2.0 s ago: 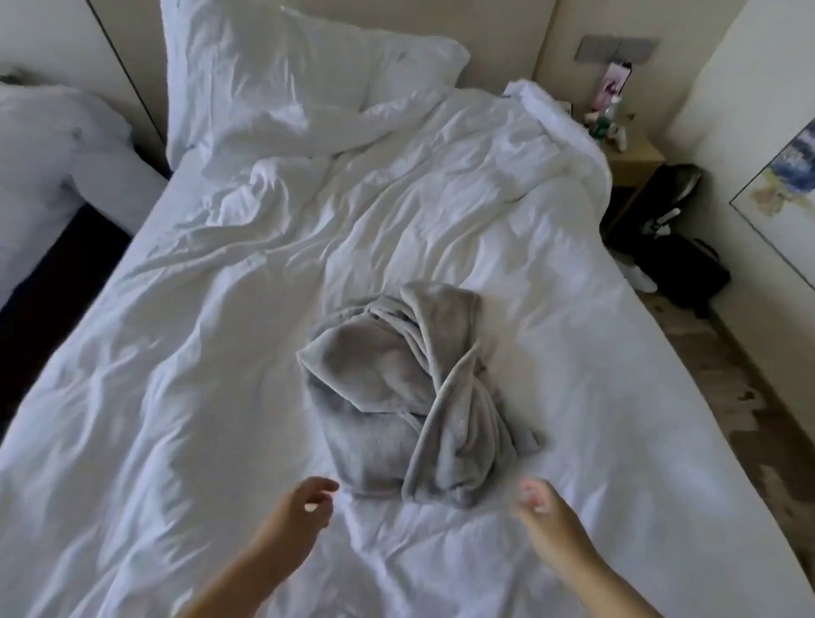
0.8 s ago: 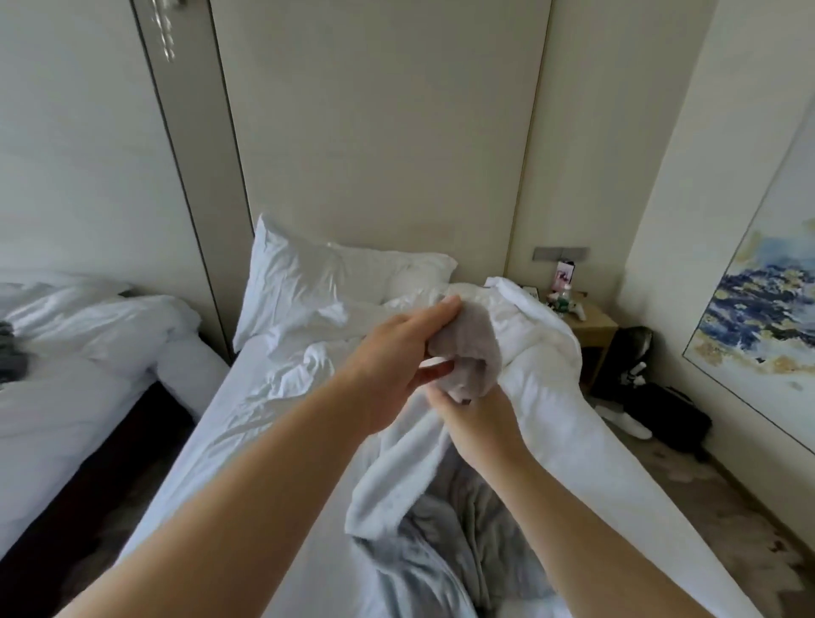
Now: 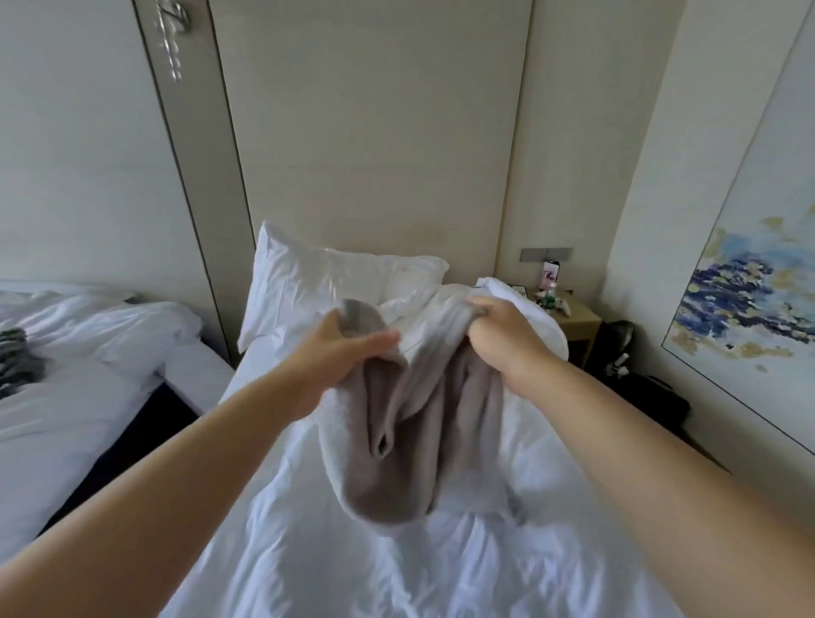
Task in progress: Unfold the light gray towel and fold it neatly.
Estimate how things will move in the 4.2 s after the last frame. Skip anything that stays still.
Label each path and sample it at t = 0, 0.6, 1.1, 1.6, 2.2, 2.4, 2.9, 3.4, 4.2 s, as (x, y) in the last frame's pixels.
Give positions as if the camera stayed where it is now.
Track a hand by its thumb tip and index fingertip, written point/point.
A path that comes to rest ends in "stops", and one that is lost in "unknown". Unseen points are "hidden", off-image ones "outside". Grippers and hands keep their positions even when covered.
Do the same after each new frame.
light gray towel: (414, 414) (468, 361) (474, 374) (526, 382) (575, 333) (558, 385) (529, 396) (557, 438) (513, 508)
left hand: (401, 337)/(378, 322) (390, 214)/(394, 210) (396, 305)/(381, 294) (547, 251)/(510, 213) (466, 399)/(460, 399) (463, 323)/(479, 323) (417, 377)/(414, 373) (517, 462)/(490, 418) (476, 494)/(457, 473)
right hand: (465, 319)/(443, 325) (539, 377)/(550, 380) (568, 255)/(558, 266) (488, 297)/(491, 291) (702, 141)/(707, 143) (606, 261)/(630, 266) (653, 242)/(638, 240) (555, 342)/(546, 343) (528, 486)/(531, 460)

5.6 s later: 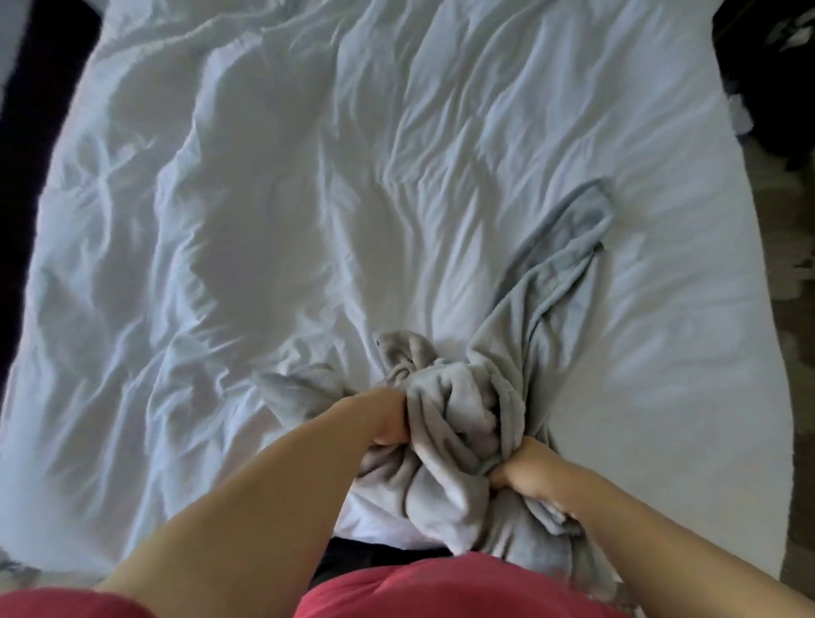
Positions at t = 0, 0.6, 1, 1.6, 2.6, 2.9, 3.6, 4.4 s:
light gray towel: (471, 420) hidden outside (419, 165) (428, 233) (434, 228) (543, 206) (534, 183)

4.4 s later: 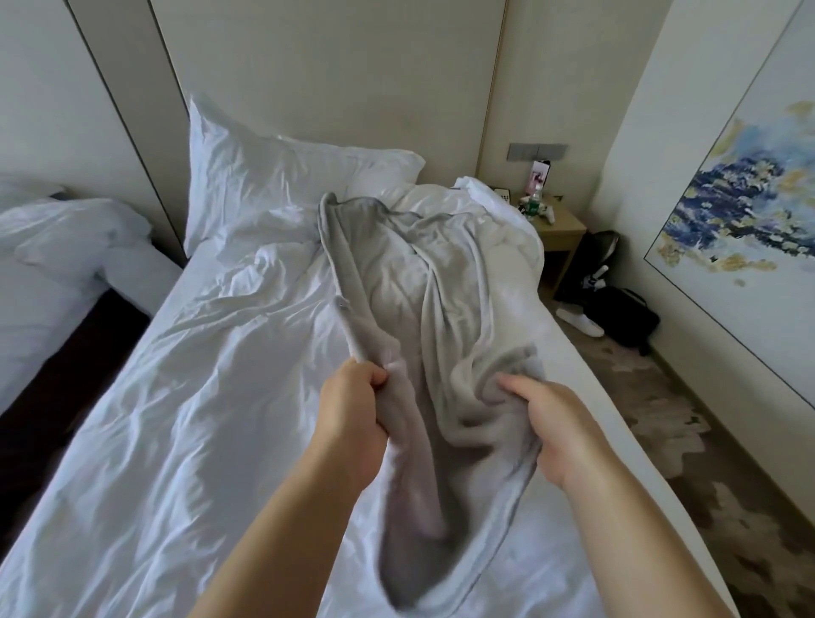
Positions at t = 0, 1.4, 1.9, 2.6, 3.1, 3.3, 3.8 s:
light gray towel: (427, 370) (421, 295) (414, 300) (415, 293) (407, 290) (405, 294) (375, 364)
left hand: (384, 376)/(404, 362) (445, 356)/(462, 365) (422, 347)/(444, 358) (427, 324)/(455, 352) (412, 332)/(440, 348) (371, 325)/(403, 338) (190, 470)/(195, 466)
right hand: (494, 377)/(484, 385) (450, 339)/(440, 340) (470, 315)/(470, 310) (431, 344)/(419, 332) (444, 350)/(432, 326) (423, 354)/(422, 340) (518, 454)/(515, 453)

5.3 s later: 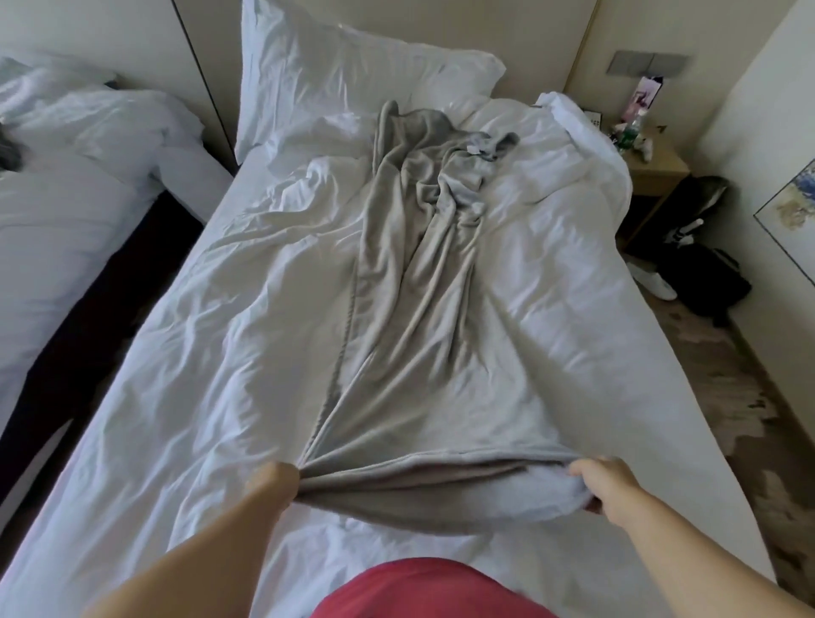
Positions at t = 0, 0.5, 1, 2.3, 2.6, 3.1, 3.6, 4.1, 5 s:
light gray towel: (427, 344) (428, 354) outside (400, 293) (405, 435) outside outside (399, 540) (359, 423)
right hand: (568, 476)/(570, 474) (602, 534)/(614, 539) unknown

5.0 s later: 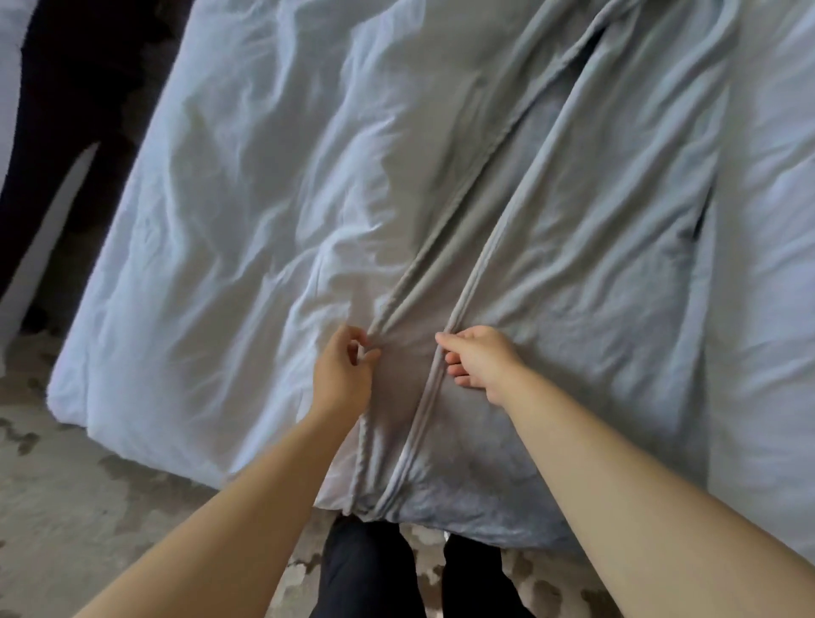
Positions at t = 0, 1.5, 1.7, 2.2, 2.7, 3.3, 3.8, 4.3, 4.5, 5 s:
light gray towel: (560, 268) (524, 347) (513, 342) (566, 297) (574, 274) (574, 300) (687, 337) (752, 401) (794, 409) outside
left hand: (371, 351)/(370, 347) (378, 519)/(359, 536) (381, 519)/(368, 535) (354, 496)/(360, 503) (436, 314)/(431, 324) (474, 274)/(467, 275) (450, 249)/(460, 279) (500, 299)/(488, 328) (471, 215)/(460, 244) (566, 130)/(594, 128)
right hand: (436, 335)/(445, 350) (397, 366)/(381, 369) (398, 370)/(389, 370) (403, 365)/(387, 334) (656, 345)/(672, 339) (680, 368)/(679, 378) outside outside outside outside

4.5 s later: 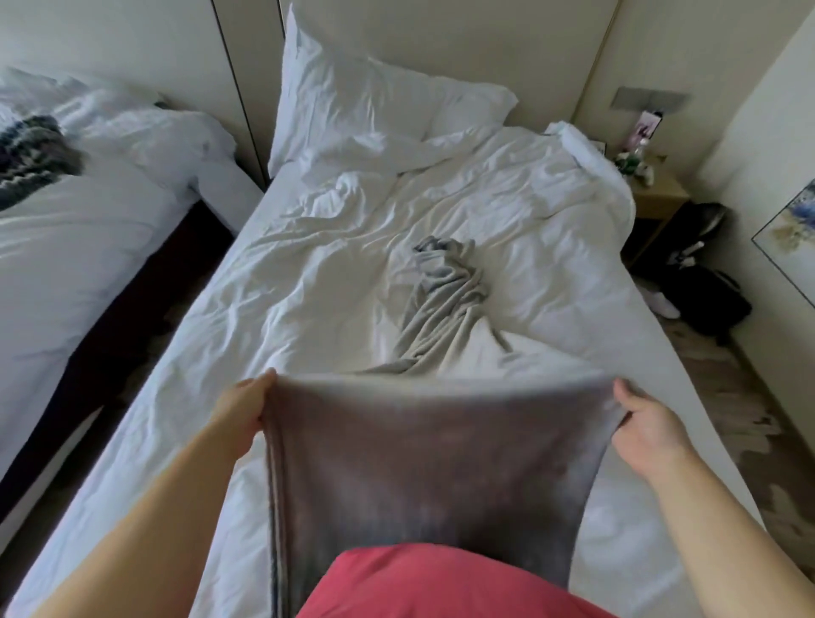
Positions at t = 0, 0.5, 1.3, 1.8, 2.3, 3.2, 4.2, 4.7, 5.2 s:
light gray towel: (439, 420) (445, 394) (423, 426) (416, 445) (430, 368) (417, 469) (421, 417) (439, 292) (420, 426)
left hand: (280, 372)/(283, 386) (296, 336)/(299, 334) (337, 394)/(333, 405) (304, 446)/(314, 460) (286, 272)/(301, 264) (289, 509)/(276, 521) (335, 376)/(341, 391) (297, 142)/(305, 154) (313, 394)/(311, 398)
right hand: (608, 383)/(594, 376) (614, 322)/(604, 305) (513, 442)/(512, 442) (457, 441)/(456, 453) (571, 248)/(569, 236) (541, 559)/(538, 572) (502, 402)/(489, 405) (628, 169)/(617, 170) (564, 452)/(548, 440)

